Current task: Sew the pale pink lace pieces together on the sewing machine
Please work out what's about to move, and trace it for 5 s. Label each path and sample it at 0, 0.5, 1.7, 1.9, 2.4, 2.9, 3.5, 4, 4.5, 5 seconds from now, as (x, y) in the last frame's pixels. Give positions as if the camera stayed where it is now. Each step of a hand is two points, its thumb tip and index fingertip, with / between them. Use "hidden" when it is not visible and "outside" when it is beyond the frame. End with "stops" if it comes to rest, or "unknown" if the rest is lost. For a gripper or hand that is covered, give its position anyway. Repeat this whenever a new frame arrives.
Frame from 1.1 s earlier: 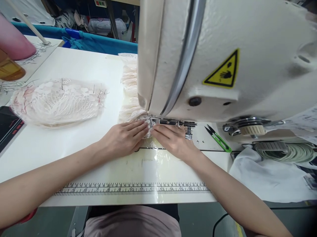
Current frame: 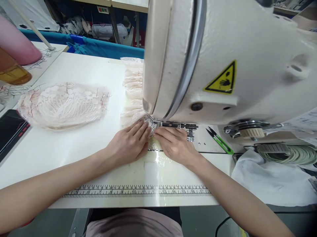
pale pink lace piece: (140, 118) (139, 118) (139, 117) (138, 116) (139, 111) (141, 110) (143, 108) hidden hidden hidden
pale pink lace piece: (65, 105) (65, 105) (65, 105) (65, 105) (65, 105) (65, 105) (137, 147) (151, 153) (148, 145) (149, 144)
left hand: (148, 140)/(151, 129) (150, 142)/(153, 130) (147, 137)/(153, 129) (145, 135)/(151, 127) (144, 129)/(148, 121) unknown
right hand: (163, 137)/(154, 136) (165, 135)/(156, 134) (164, 134)/(155, 130) (164, 134)/(155, 130) (168, 131)/(158, 128) (172, 129)/(162, 128) (170, 130)/(159, 127) (168, 136)/(159, 138) (165, 135)/(156, 131) (167, 135)/(157, 132)

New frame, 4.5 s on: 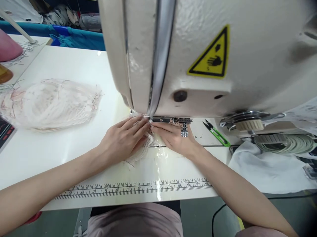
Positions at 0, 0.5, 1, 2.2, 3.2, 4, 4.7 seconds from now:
pale pink lace piece: (142, 142) (142, 141) (144, 143) (142, 126) (144, 134) (139, 133) (137, 126)
left hand: (147, 137)/(151, 125) (147, 136)/(151, 124) (145, 142)/(154, 131) (139, 128)/(141, 131) (139, 133)/(151, 125) (133, 133)/(146, 126) (136, 137)/(146, 124)
right hand: (160, 130)/(150, 127) (162, 131)/(151, 128) (163, 129)/(152, 128) (154, 134)/(148, 135) (157, 131)/(154, 131) (156, 132)/(146, 133) unknown

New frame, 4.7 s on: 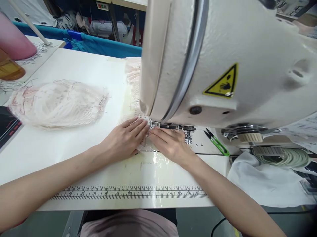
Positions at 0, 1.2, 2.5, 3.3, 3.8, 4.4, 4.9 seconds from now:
left hand: (139, 141)/(149, 129) (146, 140)/(150, 128) (140, 142)/(137, 146) (143, 146)/(150, 131) (142, 143)/(152, 131) (143, 142)/(151, 129) (145, 144)/(152, 129)

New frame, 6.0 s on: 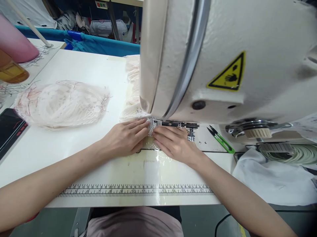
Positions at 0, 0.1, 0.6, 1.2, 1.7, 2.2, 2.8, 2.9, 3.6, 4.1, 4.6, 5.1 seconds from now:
pale pink lace piece: (139, 118) (138, 118) (138, 117) (139, 114) (137, 112) (137, 112) (136, 110) (137, 110) (136, 113) stops
pale pink lace piece: (63, 105) (63, 105) (63, 105) (63, 105) (63, 105) (63, 105) (63, 105) (63, 105) (63, 103) (80, 120) (103, 145) (146, 155)
left hand: (145, 136)/(149, 130) (145, 136)/(151, 128) (145, 137)/(153, 127) (146, 137)/(154, 126) (146, 134)/(151, 124) (146, 134)/(152, 124) (147, 136)/(151, 124) (148, 137)/(151, 125) (91, 107)/(90, 111) unknown
right hand: (157, 140)/(153, 135) (156, 140)/(153, 134) (159, 138)/(155, 130) (159, 133)/(156, 125) (157, 135)/(156, 127) (157, 137)/(154, 127) (161, 130)/(159, 127) (161, 129)/(160, 127) (162, 128)/(162, 128) (164, 127)/(163, 130) (164, 127)/(162, 128) (170, 130)/(159, 130)

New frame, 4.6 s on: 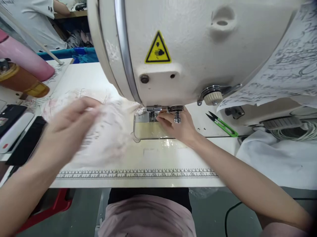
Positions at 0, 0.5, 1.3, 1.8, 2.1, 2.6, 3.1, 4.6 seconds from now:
pale pink lace piece: (103, 133) (143, 141) (141, 136) (141, 136) (141, 134) (140, 130) (142, 124) (140, 119)
left hand: (113, 112)/(116, 115) (151, 134)/(154, 123) (148, 128)/(154, 119) (149, 128)/(154, 118) (149, 128)/(153, 118) (139, 159)/(144, 157) (146, 137)/(147, 134) (143, 134)/(152, 130)
right hand: (159, 116)/(158, 118) (165, 119)/(156, 120) (163, 121)/(154, 118) (159, 119)/(156, 119) (161, 120)/(155, 116) (164, 127)/(157, 135) (158, 132)/(156, 134) (159, 128)/(154, 128)

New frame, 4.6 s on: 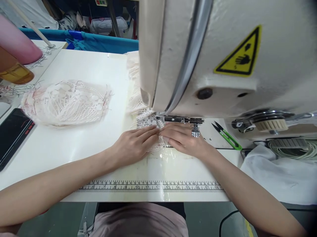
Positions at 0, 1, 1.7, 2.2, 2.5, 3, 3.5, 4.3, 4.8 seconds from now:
pale pink lace piece: (148, 125) (144, 122) (146, 124) (145, 122) (144, 121) (142, 119) stops
left hand: (148, 142)/(159, 137) (140, 133)/(150, 129) (147, 137)/(157, 127) (151, 136)/(157, 125) (149, 135)/(157, 125) (147, 134)/(151, 130) (146, 135)/(153, 126) (150, 136)/(155, 125) (150, 134)/(157, 125)
right hand: (166, 136)/(160, 135) (162, 135)/(153, 135) (164, 132)/(158, 130) (164, 127)/(160, 128) (165, 126)/(161, 127) (164, 130)/(155, 127) (161, 133)/(155, 134) (165, 131)/(159, 131) (165, 130)/(160, 128)

